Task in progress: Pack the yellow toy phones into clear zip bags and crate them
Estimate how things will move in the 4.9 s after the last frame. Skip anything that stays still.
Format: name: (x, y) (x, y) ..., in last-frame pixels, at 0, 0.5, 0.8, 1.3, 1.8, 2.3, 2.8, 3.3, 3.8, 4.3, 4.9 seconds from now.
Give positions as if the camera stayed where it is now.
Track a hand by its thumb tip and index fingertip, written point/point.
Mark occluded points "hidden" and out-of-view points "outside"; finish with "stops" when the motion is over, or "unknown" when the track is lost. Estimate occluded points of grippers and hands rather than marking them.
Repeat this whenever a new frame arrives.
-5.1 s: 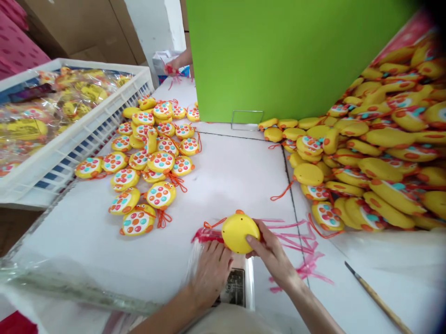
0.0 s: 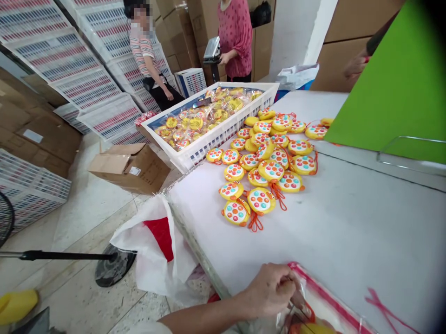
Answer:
yellow toy phone with orange cord: (314, 328) (316, 330) (318, 332) outside outside outside (220, 136) hidden hidden hidden hidden
yellow toy phone with orange cord: (261, 200) (261, 200) (261, 200) (261, 200) (261, 200) (261, 200) (261, 200) (270, 203) (325, 270) (376, 321) outside
clear printed plastic bag: (317, 311) (319, 313) (321, 313) outside outside outside (216, 135) hidden hidden hidden hidden
left hand: (293, 291)/(305, 297) (294, 296)/(302, 297) (293, 296)/(303, 298) (301, 287)/(302, 296) (298, 285)/(295, 284) (296, 301)/(293, 303) (204, 155)/(193, 140) (274, 200)/(269, 189) (332, 245)/(330, 248) (323, 330)/(332, 326) (334, 332)/outside

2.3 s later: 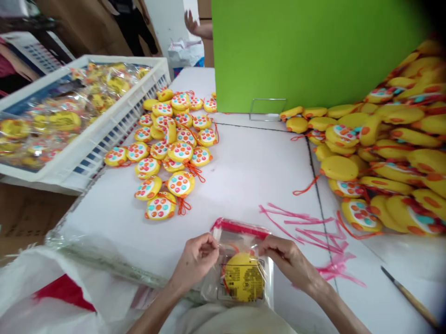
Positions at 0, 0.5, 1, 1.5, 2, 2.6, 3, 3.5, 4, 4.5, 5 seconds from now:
yellow toy phone with orange cord: (243, 276) (48, 136) hidden hidden hidden hidden hidden hidden hidden hidden hidden
yellow toy phone with orange cord: (180, 184) (180, 184) (188, 185) (229, 215) (258, 227) (276, 256) (255, 240) (253, 255) (241, 281) (244, 276) (244, 274)
clear printed plastic bag: (240, 273) (35, 136) hidden hidden hidden hidden hidden hidden hidden hidden hidden
clear printed plastic bag: hidden (239, 266) (239, 266) (239, 266) (239, 266) (247, 268) (250, 271) (244, 272) (243, 274) (244, 267) (246, 271)
left hand: (217, 252)/(216, 255) (20, 174)/outside (187, 181)/(182, 172) (224, 197)/(228, 198) (243, 253)/(248, 246) (244, 251)/(250, 251) (231, 255)/(238, 252) (232, 234)/(234, 242) (233, 241)/(240, 245) (224, 237)/(226, 243) (222, 240)/(223, 244)
right hand: (267, 250)/(259, 257) (268, 248)/(264, 257) (245, 238)/(242, 243) (238, 224)/(226, 207) (262, 236)/(263, 221) (289, 254)/(273, 245) (267, 247)/(260, 230) (265, 250)/(251, 236) (237, 239)/(232, 243) (324, 234)/(323, 234) (258, 244)/(259, 247)

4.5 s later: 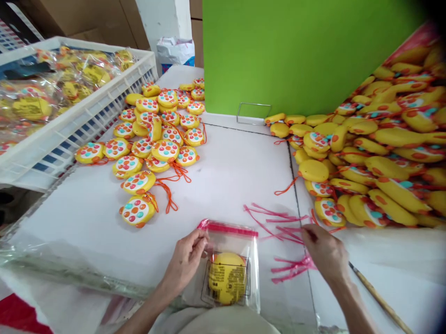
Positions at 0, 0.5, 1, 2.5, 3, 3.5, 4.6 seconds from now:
yellow toy phone with orange cord: (139, 182) (139, 182) (139, 182) (186, 198) (213, 207) (239, 215) (236, 241)
clear printed plastic bag: hidden hidden hidden (218, 261) (218, 261) (218, 261) (235, 278)
left hand: (209, 238)/(210, 245) (206, 241)/(207, 245) (201, 246)/(203, 252) (177, 188)/(177, 181) unknown
right hand: (301, 232)/(300, 232) (242, 244)/(243, 246) (250, 248)/(249, 253) (211, 229)/(198, 207) unknown

